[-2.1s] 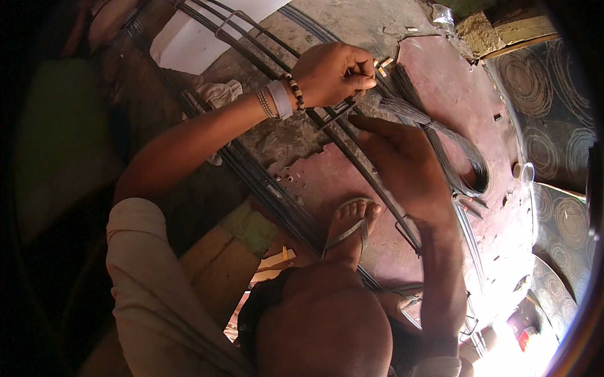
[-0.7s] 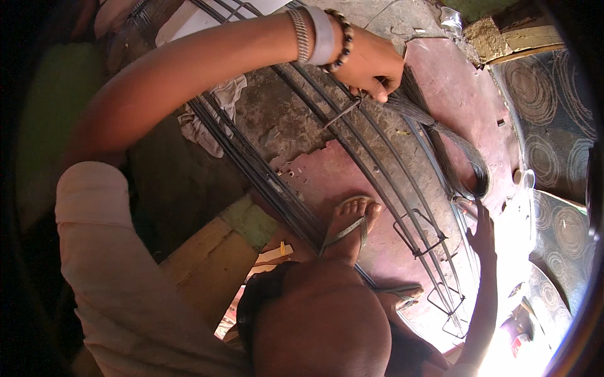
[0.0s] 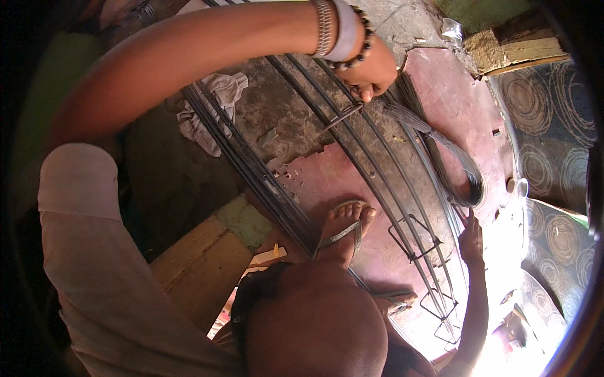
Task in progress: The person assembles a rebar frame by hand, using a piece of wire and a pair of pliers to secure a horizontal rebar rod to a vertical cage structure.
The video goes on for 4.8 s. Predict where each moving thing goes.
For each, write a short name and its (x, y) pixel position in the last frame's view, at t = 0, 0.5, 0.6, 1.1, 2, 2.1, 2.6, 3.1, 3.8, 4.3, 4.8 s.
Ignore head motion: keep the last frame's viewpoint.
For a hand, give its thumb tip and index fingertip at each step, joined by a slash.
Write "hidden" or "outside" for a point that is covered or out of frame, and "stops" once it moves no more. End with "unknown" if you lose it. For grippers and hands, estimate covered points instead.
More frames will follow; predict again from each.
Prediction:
pliers with orange-banded black handles: (465, 222) (493, 226) (492, 224) (489, 234) (458, 137) (430, 109) (417, 84) (408, 95) (405, 81) (422, 77) (396, 127)
short piece of tie wire: (360, 102) (368, 96) (364, 95) (361, 100) (372, 100) (370, 100) (379, 99) (374, 105) (377, 102) (391, 98) (385, 100)
left hand: (360, 93)/(355, 80) (341, 89)/(362, 93) (346, 89)/(369, 92) (351, 86)/(369, 86) (378, 101)/(372, 70) (375, 92)/(372, 67) (395, 74)/(399, 66) (396, 75)/(407, 72) (440, 113)/(426, 106) (456, 110)/(435, 97) (425, 143)/(431, 109)
right hand: (467, 233)/(473, 210) (480, 239)/(487, 232) (480, 249)/(486, 231) (474, 273)/(476, 260) (503, 148)/(479, 122) (478, 119)/(454, 97) (481, 94)/(439, 79) (460, 113)/(449, 95) (455, 79)/(456, 69) (495, 118)/(480, 64) (437, 159)/(441, 153)

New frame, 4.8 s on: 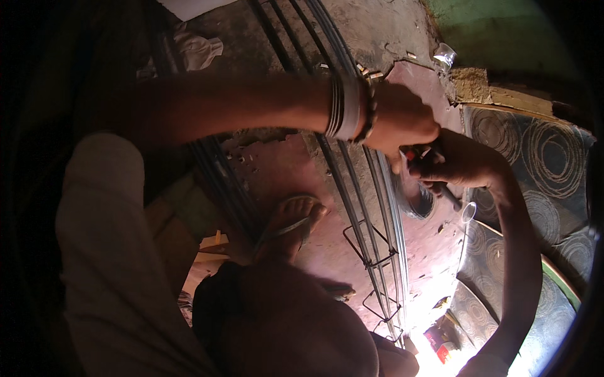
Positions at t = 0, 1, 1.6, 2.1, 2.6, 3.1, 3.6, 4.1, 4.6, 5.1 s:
pliers with orange-banded black handles: (415, 156) (422, 107) (422, 107) (411, 138) (396, 156) (425, 132) (422, 144) (417, 148) (427, 150) (426, 145)
short piece of tie wire: (370, 105) (357, 106) (358, 108) (352, 109) (349, 114) (363, 113) (360, 110) (357, 110) hidden hidden
left hand: (400, 157)/(415, 126) (325, 130)/(336, 98) (326, 132)/(338, 97) (336, 119)/(327, 84) (336, 121)/(319, 85) (347, 121)/(327, 83) (414, 78)/(373, 76) (429, 174)/(396, 156) (413, 176)/(411, 144) (413, 155)/(415, 151)
right hand: (411, 176)/(414, 170) (437, 128)/(432, 113) (443, 120)/(434, 106) (410, 158)/(419, 141) (398, 171)/(398, 159) (429, 147)/(431, 119) (427, 180)/(432, 151) (420, 178)/(418, 134) (440, 202)/(434, 195) (447, 166)/(448, 156)

